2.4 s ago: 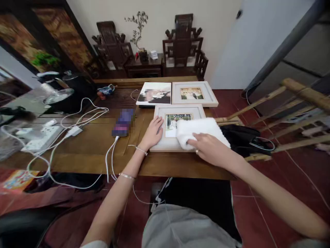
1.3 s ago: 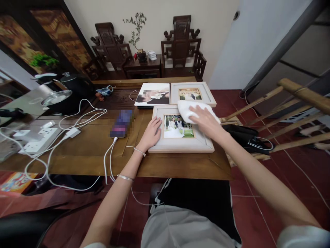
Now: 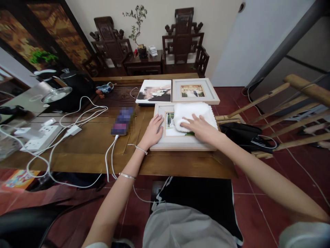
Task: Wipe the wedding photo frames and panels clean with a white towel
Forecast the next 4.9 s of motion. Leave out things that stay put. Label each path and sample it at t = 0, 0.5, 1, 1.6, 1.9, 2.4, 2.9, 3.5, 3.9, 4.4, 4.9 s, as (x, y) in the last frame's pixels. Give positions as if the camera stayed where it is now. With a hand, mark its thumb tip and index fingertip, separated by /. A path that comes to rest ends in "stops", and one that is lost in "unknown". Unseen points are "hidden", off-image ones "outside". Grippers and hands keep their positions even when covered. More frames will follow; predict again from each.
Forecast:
folded white towel: (194, 118) (187, 137) (175, 111) (209, 133) (195, 132) (222, 134) (205, 104) (187, 105) (213, 112) (213, 139) (194, 112)
left hand: (162, 127)/(165, 119) (163, 124)/(165, 118) (158, 119)/(156, 108) (160, 126)/(164, 118) (157, 125)/(164, 118) (160, 125)/(164, 118) (158, 126)/(165, 119) stops
right hand: (197, 127)/(180, 126) (196, 148)/(172, 146) (164, 120)/(160, 120) (200, 144)/(192, 146) (188, 144)/(179, 147) (214, 145)/(204, 146) (201, 110)/(190, 109) (185, 112)/(177, 114) (213, 119)/(200, 121) (231, 150)/(206, 149) (192, 121)/(181, 119)

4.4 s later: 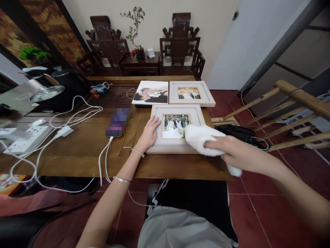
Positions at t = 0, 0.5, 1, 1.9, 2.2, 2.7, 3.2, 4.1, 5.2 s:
folded white towel: (209, 141) (191, 114) (192, 140) (194, 140) (186, 129) (184, 114) (183, 139) (173, 123) (180, 136)
left hand: (154, 129)/(162, 122) (154, 128)/(162, 121) (159, 128)/(162, 121) (156, 127)/(161, 120) (156, 127)/(161, 120) (156, 127)/(161, 120) (156, 127)/(161, 120) (154, 120)/(155, 110) (157, 126)/(159, 117)
right hand: (226, 152)/(202, 151) (189, 123)/(178, 121) (200, 152)/(179, 150) (200, 152)/(179, 153) (191, 143)/(171, 138) (185, 125)/(170, 123) (190, 151)/(169, 150) (164, 137)/(161, 136) (170, 147)/(168, 150)

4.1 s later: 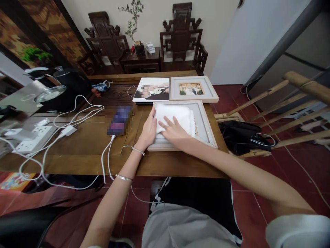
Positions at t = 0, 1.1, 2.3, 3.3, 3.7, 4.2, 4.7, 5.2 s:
folded white towel: (175, 121) (181, 133) (179, 105) (171, 106) (183, 104) (213, 114) (204, 109) (194, 119)
left hand: (155, 118)/(156, 107) (158, 124)/(160, 114) (159, 124)/(163, 117) (159, 124)/(164, 117) (156, 127)/(163, 117) stops
right hand: (166, 134)/(162, 134) (172, 145)/(170, 147) (177, 115)/(167, 114) (170, 115)/(161, 115) (181, 111)/(171, 112) (212, 123)/(198, 125) (222, 122)/(202, 118) (194, 129)/(181, 128)

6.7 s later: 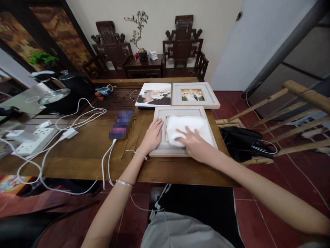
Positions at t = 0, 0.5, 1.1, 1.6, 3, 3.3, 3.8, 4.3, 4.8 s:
folded white towel: (188, 131) (186, 119) (178, 131) (173, 118) (231, 145) (218, 124) (170, 110) (190, 109) (215, 123)
left hand: (161, 130)/(165, 122) (161, 130)/(165, 122) (160, 124)/(162, 115) (156, 124)/(153, 109) (157, 131)/(167, 123) (158, 131)/(167, 122) (162, 129)/(168, 125) (157, 132)/(168, 124) (158, 131)/(166, 123)
right hand: (193, 146)/(174, 139) (185, 129)/(171, 127) (172, 142)/(165, 141) (163, 130)/(159, 127) (216, 155)/(208, 154) (213, 134)/(201, 128) (164, 117)/(159, 117) (185, 114)/(180, 116) (209, 132)/(201, 133)

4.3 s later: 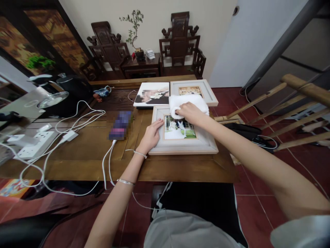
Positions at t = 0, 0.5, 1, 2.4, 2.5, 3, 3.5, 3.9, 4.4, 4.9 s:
folded white towel: (188, 107) (213, 120) (209, 121) (195, 109) (196, 111) (205, 145) (193, 109) (201, 139) (192, 120) (192, 127)
right hand: (184, 112)/(179, 114) (208, 129)/(200, 130) (209, 129)/(194, 127) (196, 117)/(183, 113) (194, 120)/(184, 117) (207, 161)/(189, 157) (196, 119)/(182, 115) (206, 154)/(186, 150) (195, 132)/(178, 126) (194, 140)/(178, 138)

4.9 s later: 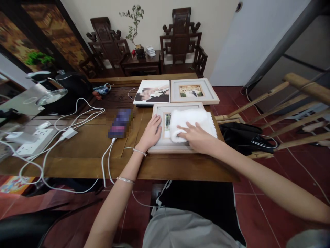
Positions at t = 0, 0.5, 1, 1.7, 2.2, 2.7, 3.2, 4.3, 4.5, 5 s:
folded white towel: (192, 126) (185, 126) (182, 118) (175, 120) (176, 128) (204, 133) (200, 135) (172, 108) (187, 106) (214, 121)
left hand: (161, 126)/(164, 118) (161, 126)/(164, 119) (161, 126)/(164, 119) (160, 121)/(161, 112) (157, 119)/(160, 111) (159, 126)/(164, 118) stops
right hand: (194, 138)/(178, 136) (189, 138)/(171, 134) (183, 129)/(168, 126) (171, 131)/(163, 130) (169, 141)/(163, 139) (196, 145)/(191, 149) (187, 147)/(184, 146) (167, 115)/(161, 115) (185, 112)/(178, 115) (211, 133)/(200, 133)

